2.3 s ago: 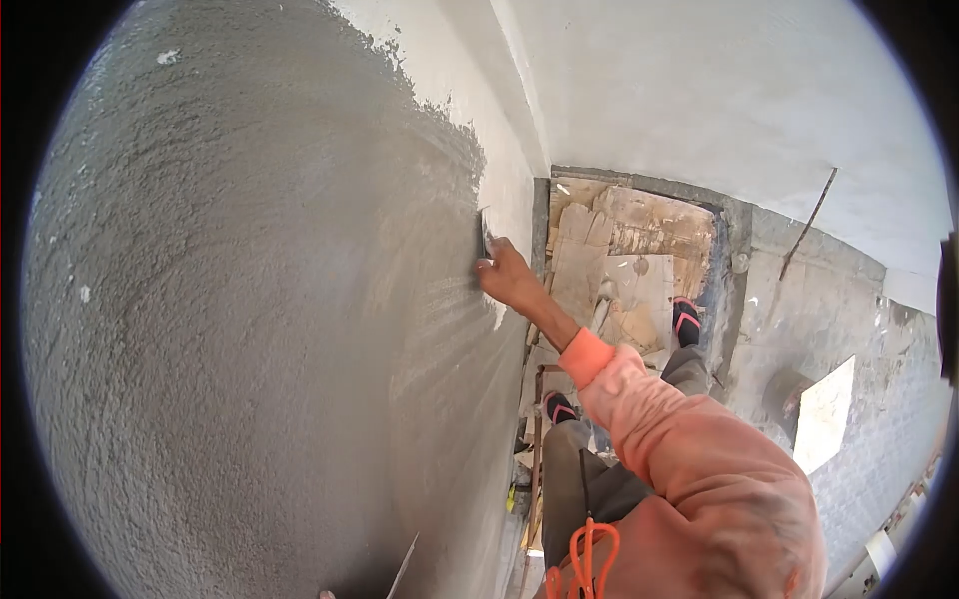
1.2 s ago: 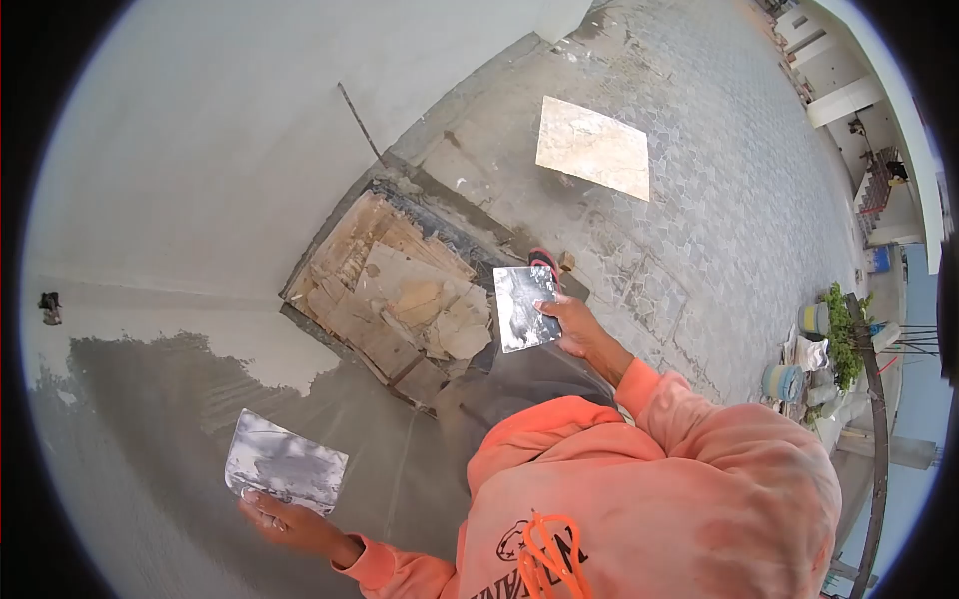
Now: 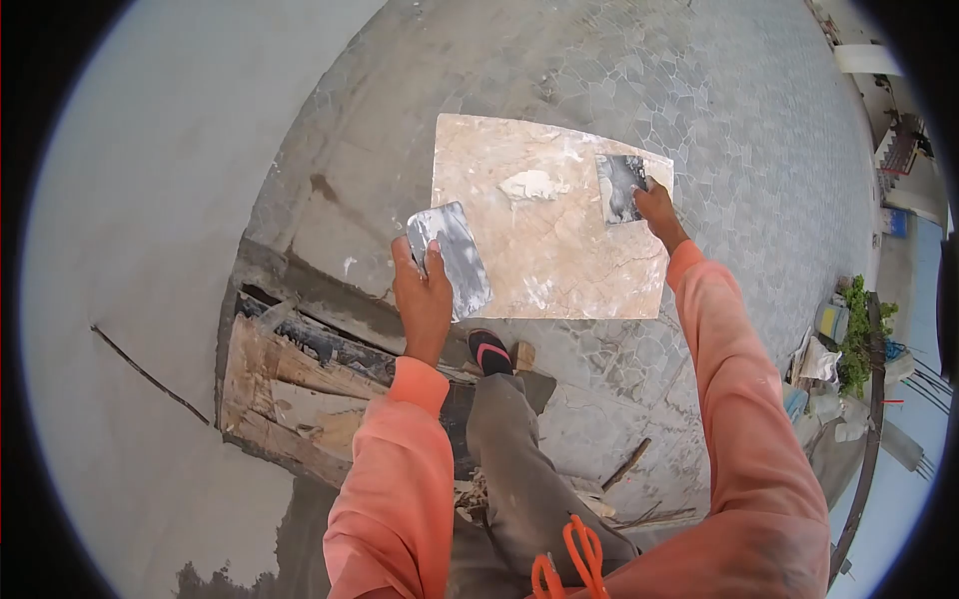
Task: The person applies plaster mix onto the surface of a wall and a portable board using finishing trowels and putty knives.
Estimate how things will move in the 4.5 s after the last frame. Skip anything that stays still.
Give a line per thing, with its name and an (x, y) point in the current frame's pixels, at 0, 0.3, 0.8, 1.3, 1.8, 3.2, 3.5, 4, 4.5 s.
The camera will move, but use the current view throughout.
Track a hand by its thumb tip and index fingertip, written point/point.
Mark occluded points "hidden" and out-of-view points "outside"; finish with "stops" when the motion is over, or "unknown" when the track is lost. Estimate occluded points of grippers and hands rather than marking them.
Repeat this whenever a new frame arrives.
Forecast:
large steel putty blade with rounded corners: (451, 259) (482, 223) (494, 218) (483, 236) outside hidden outside outside outside
small rectangular steel putty blade: (622, 189) (572, 171) (533, 194) (522, 255) (424, 524) outside outside outside outside
left hand: (433, 247)/(420, 243) (472, 214)/(457, 209) (488, 209)/(471, 207) (485, 244)/(474, 236) outside unknown
right hand: (630, 189)/(629, 181) (587, 167)/(591, 149) (555, 192)/(553, 177) (537, 261)/(528, 242) (471, 545)/(427, 491) outside outside outside outside

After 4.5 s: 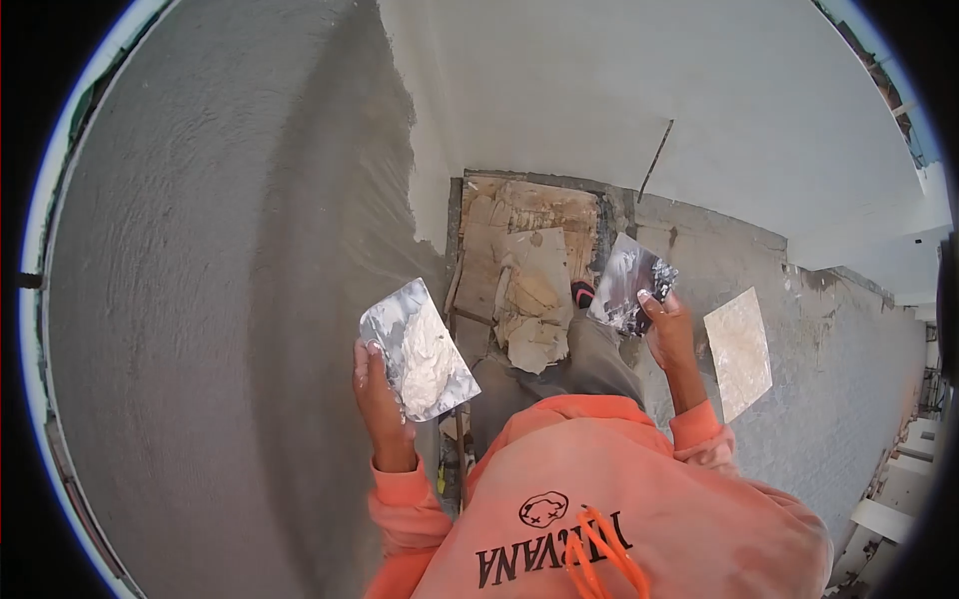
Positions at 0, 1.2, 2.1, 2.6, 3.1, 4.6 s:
large steel putty blade with rounded corners: (418, 350) (412, 350) (422, 351) (431, 342) (462, 391) (439, 414)
small rectangular steel putty blade: (632, 285) (512, 391) (493, 407) (479, 170) hidden hidden
left hand: (371, 346)/(380, 326) (376, 366)/(378, 344) (392, 372)/(390, 344) (391, 377)/(382, 344) (408, 422)/(406, 400) (380, 438)/(382, 413)
right hand: (643, 296)/(639, 278) (554, 384)/(515, 405) (562, 358)/(507, 405) (535, 142)/(475, 132) unknown

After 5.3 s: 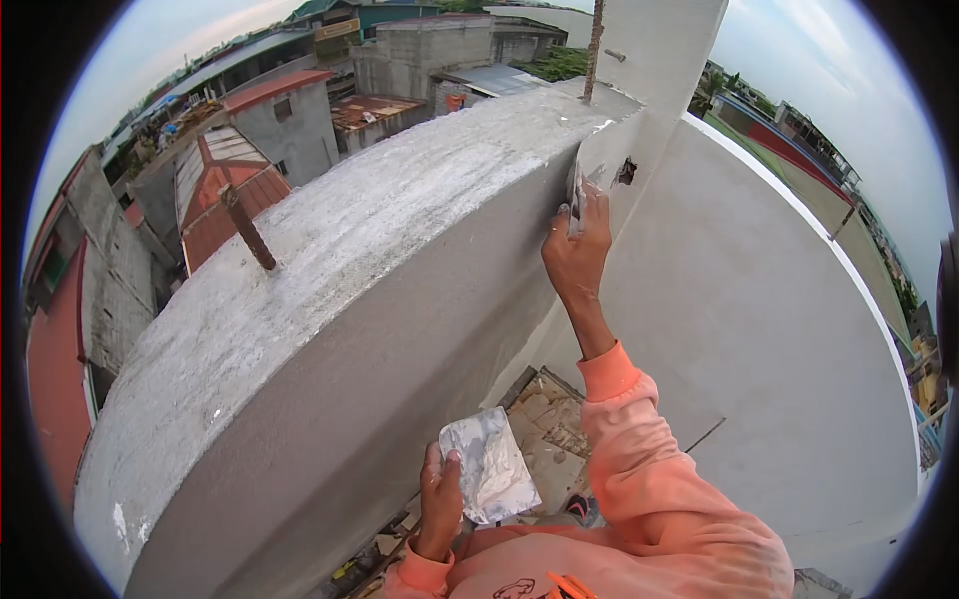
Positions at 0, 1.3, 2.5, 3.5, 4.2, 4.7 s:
small rectangular steel putty blade: (578, 192) (644, 126) (539, 201) (583, 168) (622, 176) (590, 189)
right hand: (564, 218)/(579, 173) (666, 136)/(651, 124) (528, 245)/(565, 178) (572, 117)/(575, 121) (631, 171)/(629, 166) (578, 212)/(591, 178)

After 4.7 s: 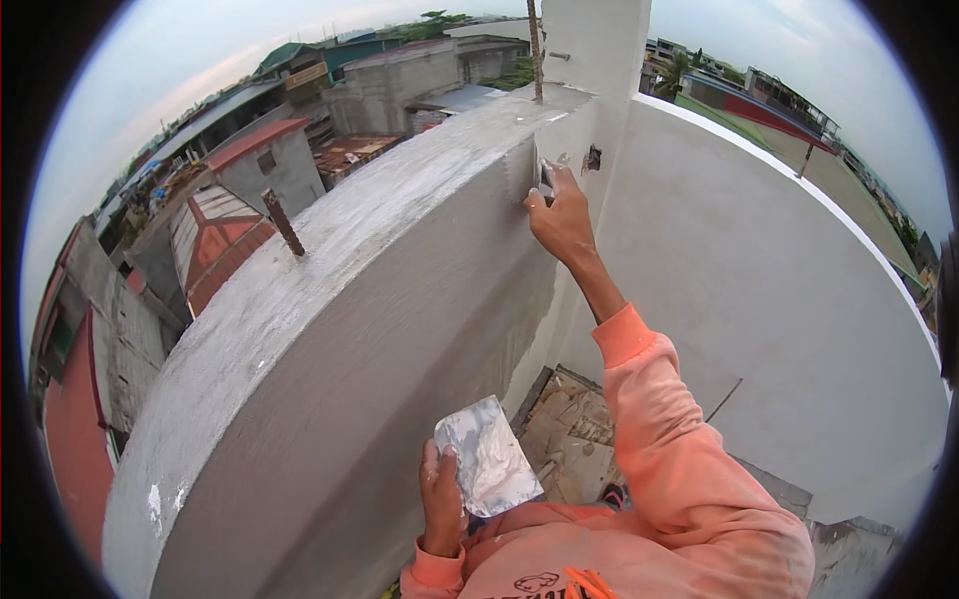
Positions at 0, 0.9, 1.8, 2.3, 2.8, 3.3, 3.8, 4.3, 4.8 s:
large steel putty blade with rounded corners: (487, 457) (503, 389) (509, 362) (496, 424) (491, 426) (497, 441) (499, 436) (508, 447) (523, 444)
small rectangular steel putty blade: (541, 174) (568, 363) (618, 318) (584, 174) (551, 187) (577, 214) (555, 171) (555, 160) (572, 168)
left hand: (451, 448)/(459, 443) (465, 373)/(477, 362) (469, 352)/(481, 345) (457, 412)/(468, 408) (454, 413)/(466, 412) (457, 431)/(468, 424) (463, 434)/(467, 421) (474, 448)/(476, 434) (488, 443)/(490, 430)
right hand: (533, 195)/(541, 164) (611, 382)/(573, 359) (643, 323)/(621, 310) (588, 175)/(584, 164) (544, 210)/(552, 184) (580, 213)/(573, 208) (558, 189)/(559, 167) (552, 187)/(562, 155) (568, 181)/(566, 173)

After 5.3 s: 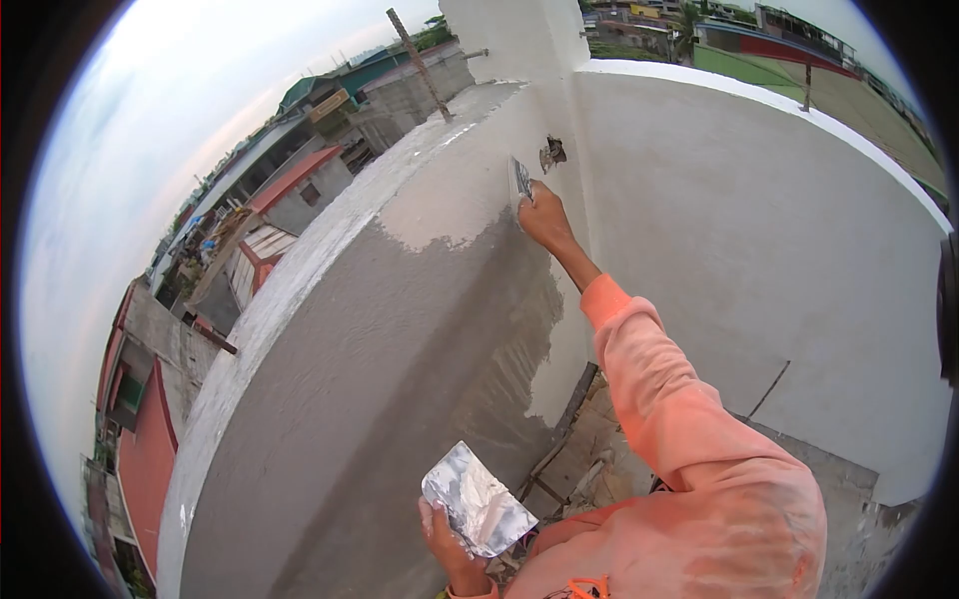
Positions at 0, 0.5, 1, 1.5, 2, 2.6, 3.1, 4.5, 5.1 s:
large steel putty blade with rounded corners: (477, 500) (475, 503) (479, 500) (481, 500) (485, 500) (482, 505) (475, 504) (508, 397) (504, 447)
small rectangular steel putty blade: (523, 181) (520, 173) (503, 168) (490, 170) (544, 179) (513, 191) (437, 253) (552, 422) (571, 223)
left hand: (437, 504)/(444, 490) (437, 508)/(442, 492) (441, 503)/(446, 489) (443, 502)/(448, 489) (445, 505)/(451, 491) (442, 509)/(447, 493) (435, 508)/(441, 491) (479, 404)/(483, 394) (471, 453)/(472, 438)
right hand: (529, 200)/(526, 191) (520, 189)/(521, 175) (506, 185)/(508, 166) (494, 192)/(497, 166) (534, 195)/(538, 186) (518, 213)/(517, 200) (455, 282)/(440, 242) (603, 403)/(560, 417) (571, 221)/(566, 213)

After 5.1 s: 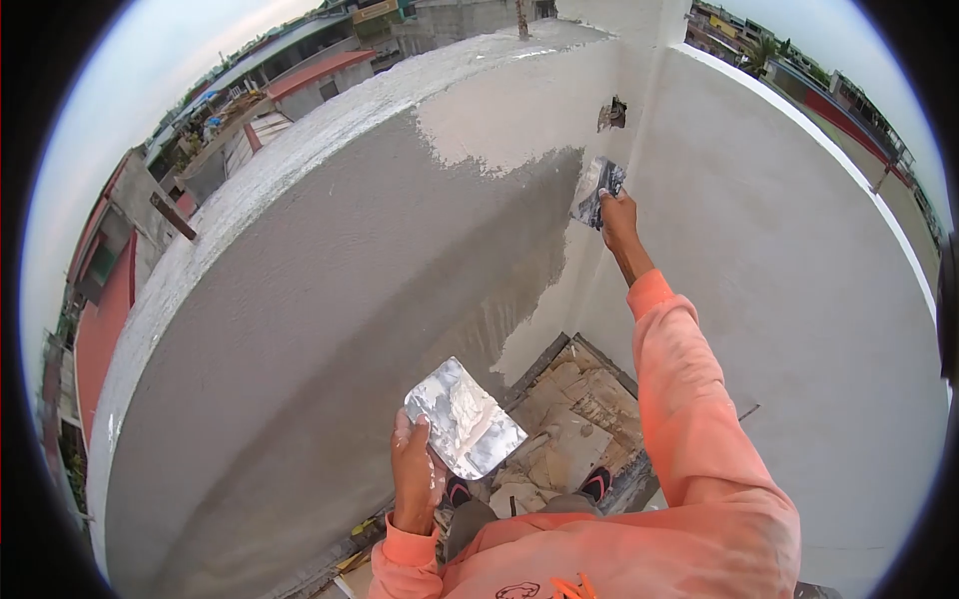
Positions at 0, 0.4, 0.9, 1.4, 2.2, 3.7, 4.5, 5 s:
large steel putty blade with rounded corners: (463, 419) (437, 448) (430, 446) (437, 457) (422, 410) (411, 436) (422, 442) (420, 447)
small rectangular steel putty blade: (598, 192) (575, 177) (487, 208) (582, 185) (470, 376) (591, 164) (589, 155) (520, 221)
left hand: (425, 417)/(430, 400) (404, 450)/(404, 432) (398, 448)/(398, 433) (401, 461)/(400, 440) (383, 407)/(387, 389) (372, 433)/(372, 412) (390, 439)/(391, 420) (387, 442)/(389, 425)
right hand: (599, 189)/(596, 179) (571, 180)/(571, 172) (489, 235)/(492, 192) (579, 182)/(580, 175) (520, 383)/(465, 367) (586, 179)/(591, 166) (591, 176)/(596, 149) (514, 258)/(527, 213)

